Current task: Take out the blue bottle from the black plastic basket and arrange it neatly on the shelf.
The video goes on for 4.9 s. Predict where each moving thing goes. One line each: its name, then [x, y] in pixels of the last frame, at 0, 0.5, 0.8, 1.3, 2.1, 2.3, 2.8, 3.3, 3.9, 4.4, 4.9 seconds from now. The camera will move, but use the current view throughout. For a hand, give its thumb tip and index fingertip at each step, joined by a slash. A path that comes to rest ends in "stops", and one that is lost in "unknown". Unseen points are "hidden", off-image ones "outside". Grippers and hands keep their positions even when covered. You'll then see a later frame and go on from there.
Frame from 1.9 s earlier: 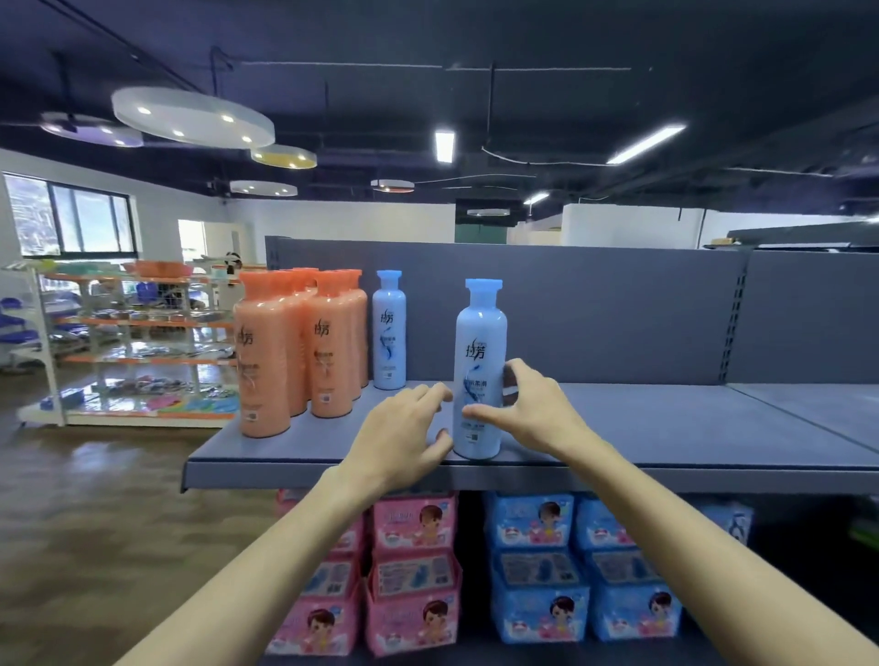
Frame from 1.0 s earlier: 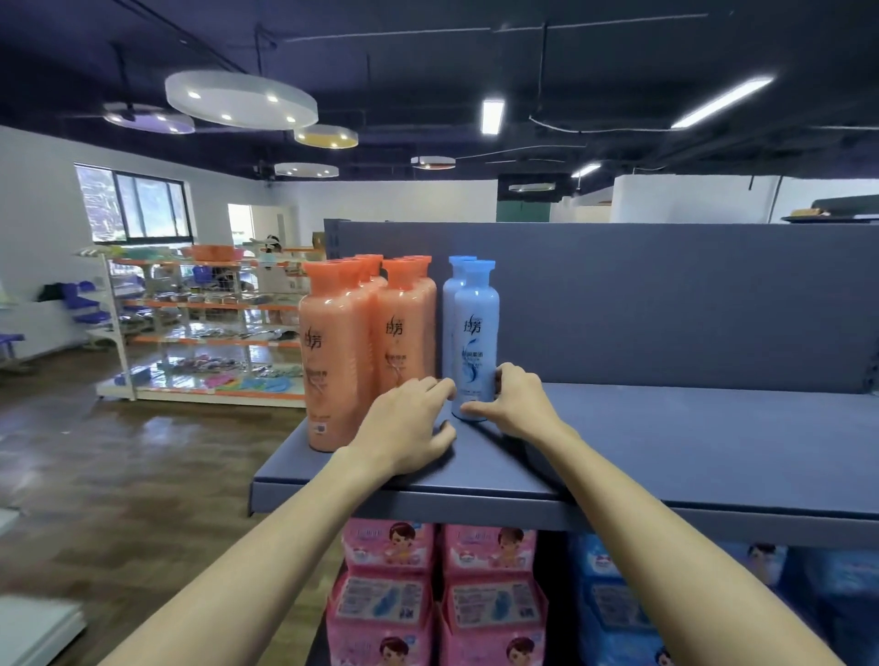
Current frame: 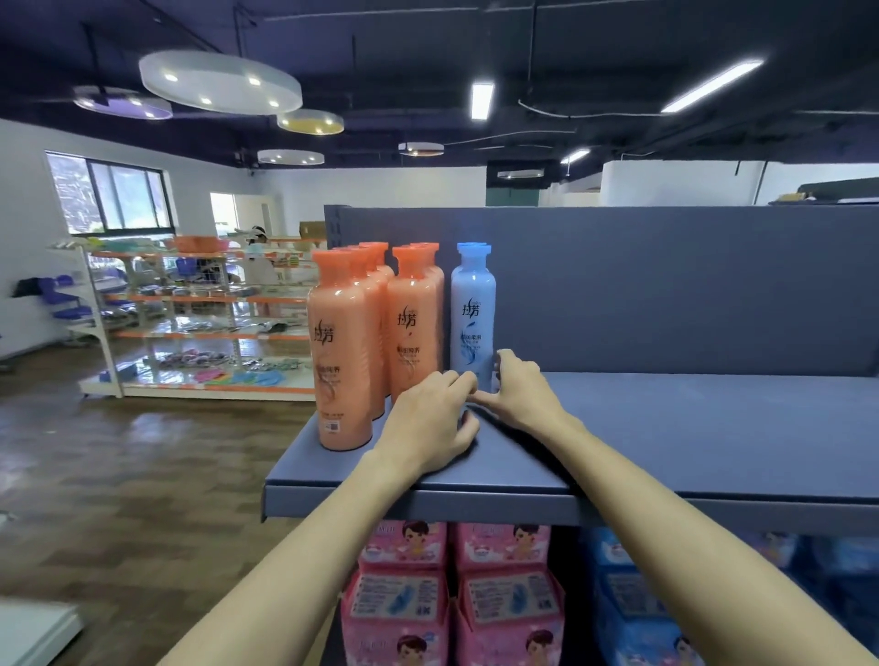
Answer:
light blue shampoo bottle: [472, 319] [495, 321] stops
light blue shampoo bottle: hidden hidden hidden outside outside outside outside outside outside [681, 628] [695, 466]
left hand: [471, 409]/[469, 394] [510, 431]/[513, 397] [581, 521]/[580, 491] outside outside outside outside outside outside [619, 603]/[584, 586] [620, 443]/[612, 426]
right hand: [456, 395]/[495, 377] [547, 390]/[569, 347] [631, 492]/[640, 418] outside/[673, 626] outside outside outside outside outside [649, 592]/[654, 538] [673, 401]/[674, 375]

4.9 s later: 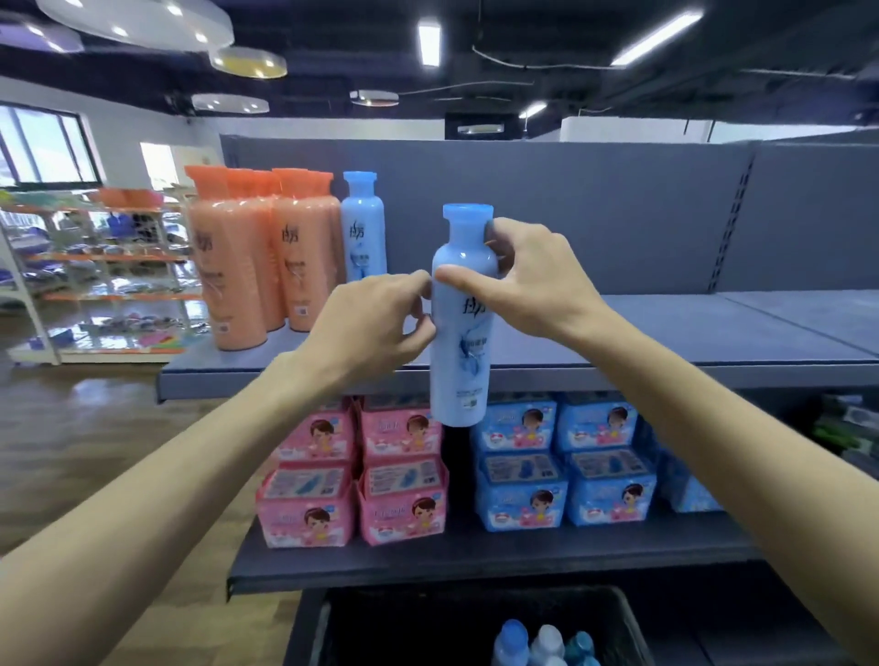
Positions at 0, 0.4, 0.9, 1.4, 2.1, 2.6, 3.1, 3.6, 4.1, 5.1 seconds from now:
light blue shampoo bottle: [463, 317] [444, 262] [439, 269] [389, 260] [364, 253] stops
left hand: [429, 313]/[428, 303] [411, 262]/[404, 254] [403, 320]/[403, 304] [351, 319]/[350, 301] [334, 315]/[331, 305] [333, 312]/[337, 297] [333, 318]/[331, 304] [395, 333]/[398, 313] [482, 488]/[482, 468] outside
right hand: [441, 266]/[465, 258] [414, 211]/[449, 214] [424, 342]/[448, 312] [375, 324]/[408, 306] [350, 314]/[382, 299] [347, 312]/[378, 297] [351, 313]/[386, 298] [419, 328]/[448, 304] [515, 483]/[523, 443] outside

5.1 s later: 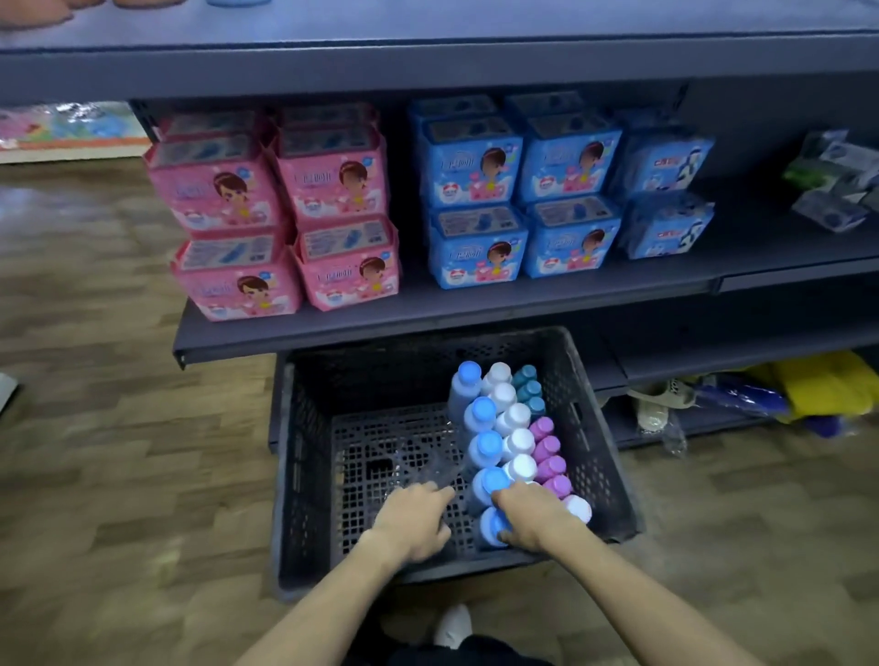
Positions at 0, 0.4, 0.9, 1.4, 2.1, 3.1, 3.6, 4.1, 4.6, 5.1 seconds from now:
light blue shampoo bottle: [492, 529] [455, 515] [419, 460] [422, 466] [419, 459] [419, 240] [408, 39] outside outside outside
left hand: [442, 520]/[444, 496] [411, 497]/[410, 474] [386, 495]/[383, 466] [387, 503]/[387, 483] [380, 498]/[380, 483] [365, 288]/[370, 252] [317, 53]/outside outside outside outside
right hand: [504, 527]/[507, 504] [457, 512]/[466, 492] [412, 467]/[429, 453] [418, 482]/[425, 449] [412, 479]/[415, 446] [388, 230]/[421, 201] outside outside outside outside

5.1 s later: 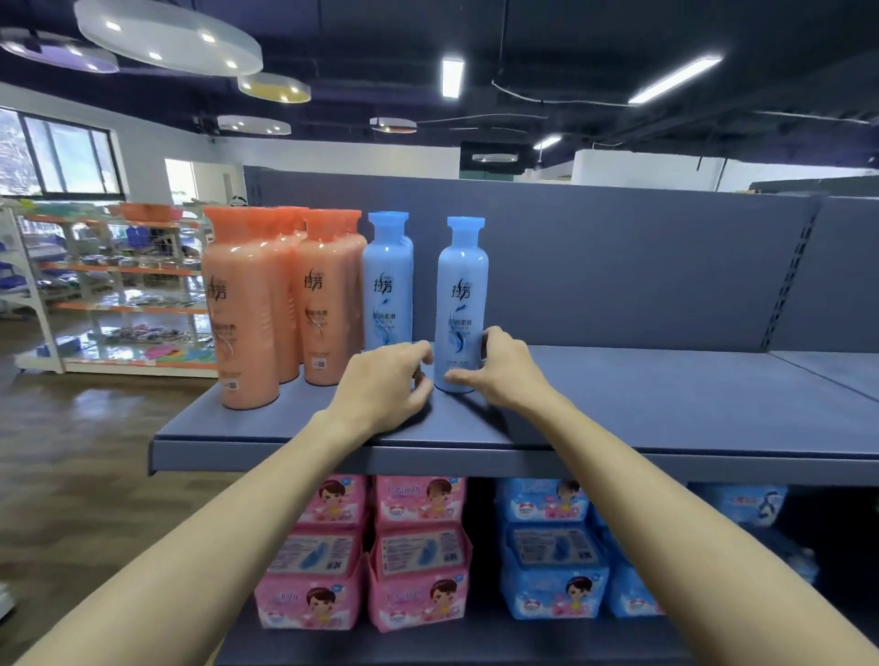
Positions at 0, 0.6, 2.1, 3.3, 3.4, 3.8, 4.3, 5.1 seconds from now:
light blue shampoo bottle: [460, 305] [439, 283] stops
left hand: [425, 373]/[427, 359] [426, 368]/[425, 357] [444, 388]/[445, 373] outside outside outside outside outside
right hand: [446, 376]/[476, 353] [423, 353]/[454, 336] [475, 357]/[502, 320] outside outside outside outside outside

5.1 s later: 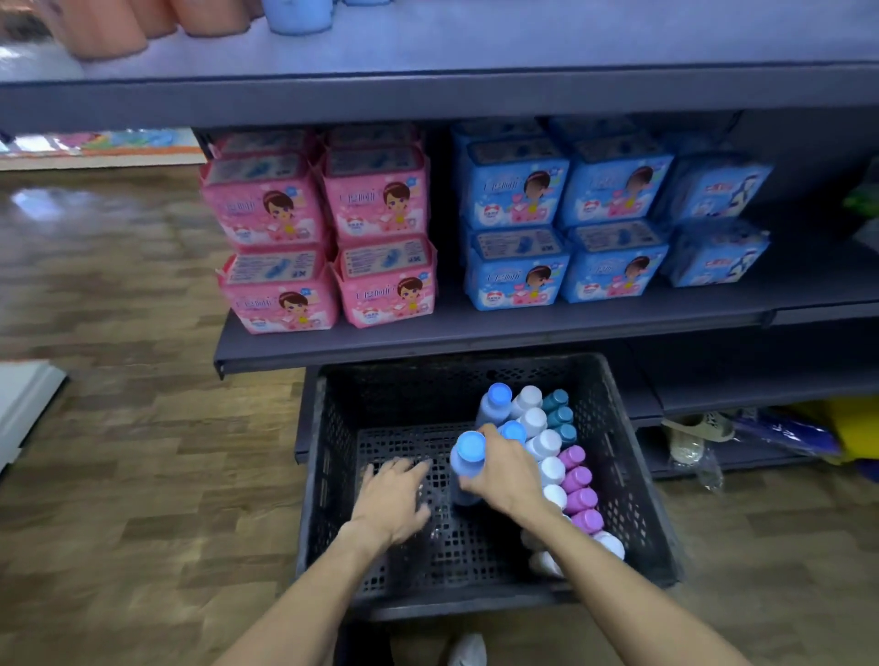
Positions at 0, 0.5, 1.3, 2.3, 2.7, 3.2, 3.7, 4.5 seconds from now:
light blue shampoo bottle: [467, 467] [476, 284] outside outside outside outside outside outside
left hand: [428, 500]/[428, 454] [440, 278]/[441, 235] outside outside outside outside outside [422, 373]/[439, 343]
right hand: [464, 466]/[478, 443] [465, 274]/[488, 242] outside [264, 18]/outside [254, 13]/outside [253, 9]/outside [269, 23]/outside [496, 372]/[520, 319]

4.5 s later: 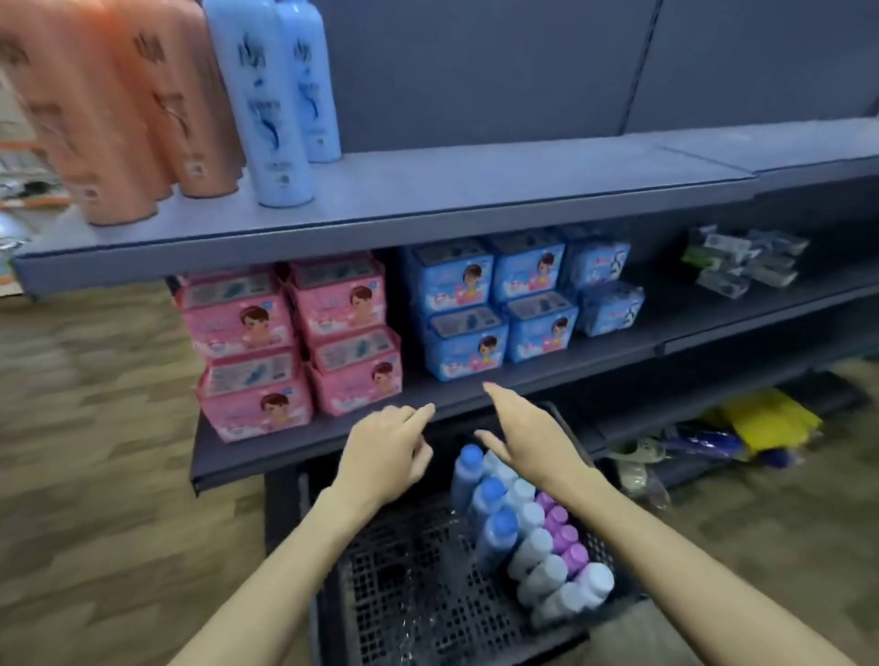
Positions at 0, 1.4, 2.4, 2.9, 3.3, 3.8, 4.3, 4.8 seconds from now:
light blue shampoo bottle: [496, 538] [493, 538] [473, 490] [437, 388] [424, 232] [389, 51] [390, 90] [374, 85]
left hand: [419, 444]/[426, 415] [462, 569]/[454, 535] [424, 513]/[425, 482] [391, 406]/[397, 366] [377, 246]/[386, 199] [337, 99]/[349, 34] [346, 171]/[346, 133] [335, 176]/[339, 152]
right hand: [479, 431]/[488, 382] [509, 551]/[494, 511] [467, 493]/[477, 452] [426, 383]/[449, 339] [408, 200]/[434, 143] outside [369, 173]/[412, 111] [370, 183]/[400, 151]

